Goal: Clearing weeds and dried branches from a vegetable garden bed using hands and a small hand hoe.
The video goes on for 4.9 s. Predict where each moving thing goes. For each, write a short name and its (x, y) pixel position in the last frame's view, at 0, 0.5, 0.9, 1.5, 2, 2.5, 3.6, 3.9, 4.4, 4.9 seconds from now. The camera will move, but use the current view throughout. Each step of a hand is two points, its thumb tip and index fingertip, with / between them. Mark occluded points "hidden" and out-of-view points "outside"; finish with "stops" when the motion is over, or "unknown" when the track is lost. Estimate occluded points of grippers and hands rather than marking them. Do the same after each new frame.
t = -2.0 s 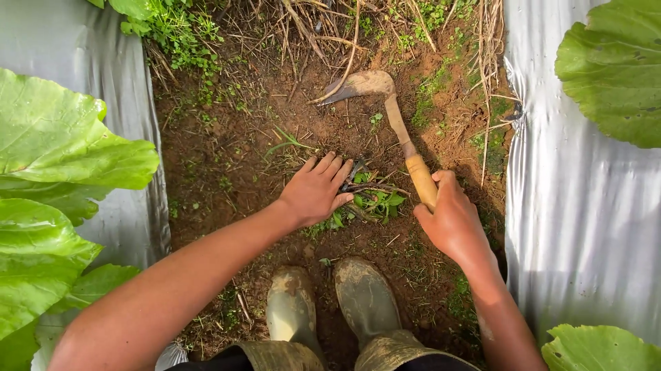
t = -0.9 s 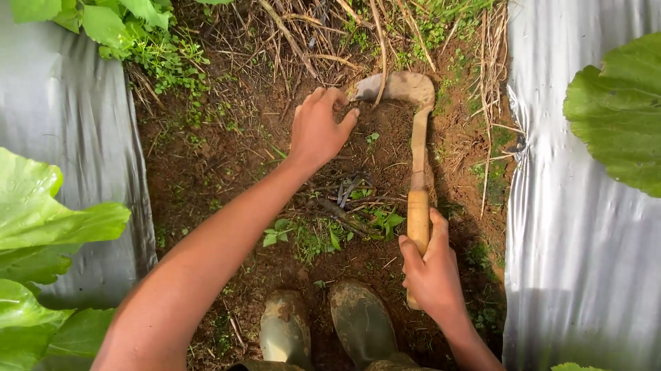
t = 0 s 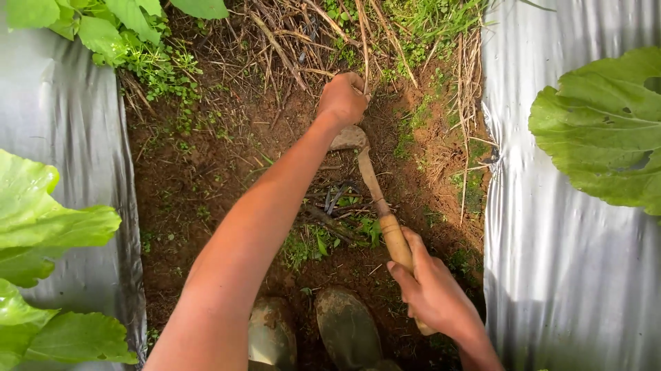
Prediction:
small curved hand hoe with wooden handle: (381, 204) (393, 217) (385, 225) stops
long thin dried stick: (365, 43) (314, 42) (269, 82) (325, 67) (308, 90) (314, 97) (272, 71) (302, 85) (312, 114) (310, 93)
left hand: (365, 101)/(369, 94) (301, 106)/(315, 95) (266, 87)/(263, 90) (310, 92)/(307, 86) (296, 86)/(296, 89) (289, 38)/(304, 54) outside/(255, 9) (324, 94)/(314, 58) (308, 133)/(299, 115) (300, 102)/(296, 108)
right hand: (390, 265)/(399, 231) (414, 273)/(423, 247) (385, 165)/(385, 123) (330, 80)/(339, 84) (321, 93)/(323, 99) (315, 51)/(305, 66) (288, 117)/(293, 108) (332, 115)/(340, 127) (325, 120)/(335, 114) (326, 97)/(337, 112)

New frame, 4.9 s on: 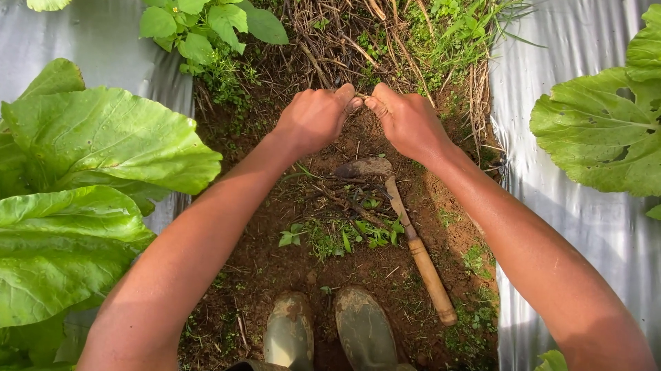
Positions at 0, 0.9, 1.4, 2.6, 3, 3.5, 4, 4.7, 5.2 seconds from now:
long thin dried stick: (359, 97) (364, 88) (378, 124) (353, 190) hidden hidden hidden hidden hidden
thick curved dried branch: (311, 58) (311, 58) (311, 58) (311, 58) (311, 58) (335, 40) (363, 59) (329, 92) (336, 89)
left hand: (349, 105)/(343, 112) (364, 77)/(362, 94) (379, 134)/(376, 135) (364, 193)/(355, 186) (357, 177)/(349, 169) (314, 100)/(317, 108) (346, 99)/(322, 47) (337, 116)/(321, 98) (334, 109)/(327, 102)
right hand: (370, 102)/(376, 116) (369, 85)/(368, 76) (391, 119)/(379, 119) (372, 126)/(368, 124) (323, 91)/(336, 81) (355, 87)/(349, 97) (424, 93)/(419, 106) (365, 107)/(373, 82) (379, 93)/(380, 93)

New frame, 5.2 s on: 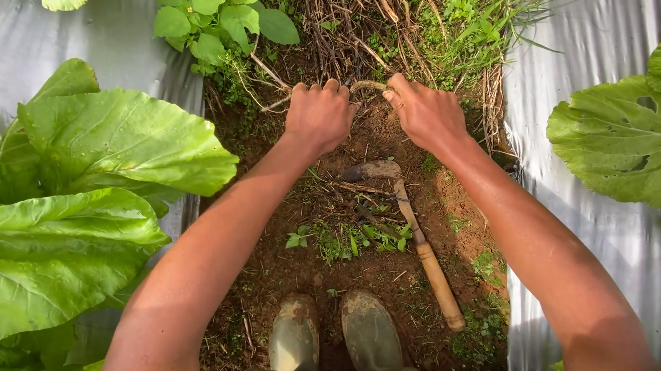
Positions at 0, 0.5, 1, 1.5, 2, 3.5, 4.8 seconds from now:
thick curved dried branch: (351, 89) (342, 93) (347, 89) (317, 86) (324, 113) (347, 192) hidden
forked dried branch: hidden hidden hidden hidden hidden (376, 53) (371, 24)
left hand: (346, 109)/(339, 101) (335, 113)/(322, 122) (351, 100)/(340, 125) (329, 78)/(329, 95) (353, 122)/(348, 105) (373, 196)/(367, 184) (328, 102)/(327, 112)
right hand: (392, 93)/(392, 93) (372, 92)/(381, 107) (380, 88)/(381, 87) (364, 131)/(358, 129) (362, 161)/(353, 166) (391, 140)/(389, 135) (413, 49)/(401, 67)

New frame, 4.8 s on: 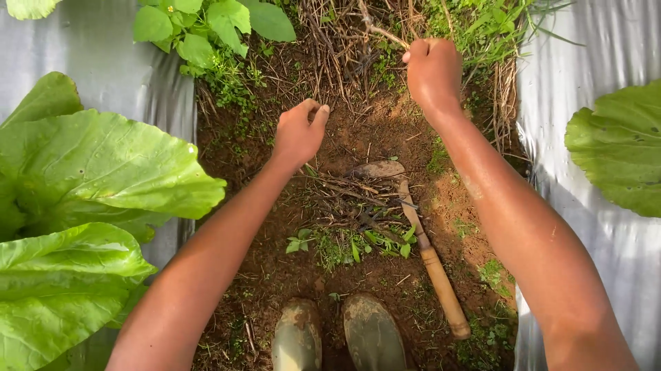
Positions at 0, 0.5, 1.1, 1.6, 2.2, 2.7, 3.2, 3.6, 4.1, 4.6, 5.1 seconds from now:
forked dried branch: (370, 25) (385, 5) (346, 12) (331, 12) outside stops
bundle of dried twigs: hidden hidden hidden hidden (406, 24) (402, 36) (414, 30) (446, 25) (369, 125) (356, 148) (361, 145)
left hand: (325, 106)/(325, 117) (333, 108)/(331, 120) (344, 78)/(344, 88) (340, 89)/(339, 91) (315, 104)/(315, 95) (316, 103)/(316, 93) (321, 101)/(318, 96) (318, 77)/(320, 80) (342, 98)/(326, 118) (369, 134)/(336, 127) (382, 128)/(341, 116)
right hand: (417, 47)/(404, 68) (467, 18)/(452, 33) (364, 108)/(366, 109) (359, 108)/(354, 104) (396, 58)/(411, 47) (394, 64)/(397, 65) (408, 55)/(410, 52) (437, 55)/(428, 55) (361, 144)/(352, 143) (345, 163)/(343, 165) (357, 154)/(357, 158)

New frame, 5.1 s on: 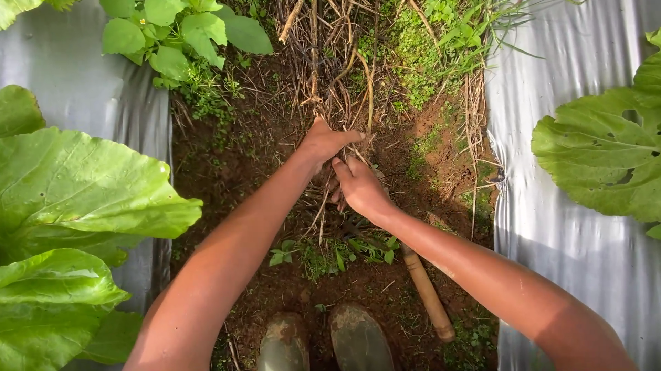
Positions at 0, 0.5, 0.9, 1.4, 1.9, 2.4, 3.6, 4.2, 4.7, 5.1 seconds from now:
bundle of dried twigs: (343, 153) (335, 151) (332, 148) (331, 132) (323, 113) (329, 107) (336, 83) (336, 73) stops
left hand: (362, 135)/(322, 124) (336, 152)/(320, 130) (315, 165)/(314, 136) (313, 136)/(305, 121) (301, 122)/(294, 105) (318, 135)/(308, 87) (298, 91)/(300, 102) (308, 90)/(298, 94) (306, 80)/(311, 91) (320, 81)/(311, 93)
right hand: (339, 162)/(339, 166) (366, 193)/(368, 197) (371, 160)/(352, 82) (351, 105)/(304, 80) (335, 109)/(338, 89) (344, 117)/(350, 109) (359, 70)/(361, 81) (375, 77)/(364, 64) (371, 75)/(360, 68) (371, 71)/(362, 77)

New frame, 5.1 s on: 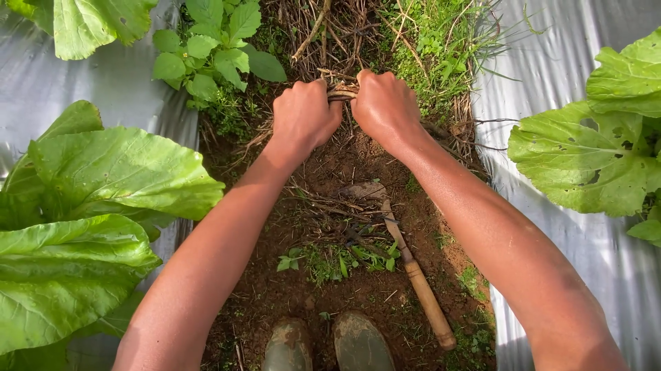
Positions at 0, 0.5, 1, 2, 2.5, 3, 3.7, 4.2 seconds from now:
bundle of dried twigs: (342, 92) (342, 88) (341, 82) (352, 73) (350, 76) (364, 91) (366, 120) (344, 188)
left hand: (328, 102)/(321, 112) (322, 106)/(319, 113) (325, 101)/(331, 105) (348, 68)/(348, 82) (331, 60)/(341, 56) (395, 107)/(351, 66) (384, 128)/(379, 117) (377, 200)/(358, 178)
right hand: (371, 94)/(364, 99) (358, 99)/(360, 77) (351, 94)/(355, 75) (347, 85)/(389, 39) (356, 54)/(380, 38) (389, 70)/(388, 52) (444, 94)/(412, 94) (396, 255)/(411, 237)

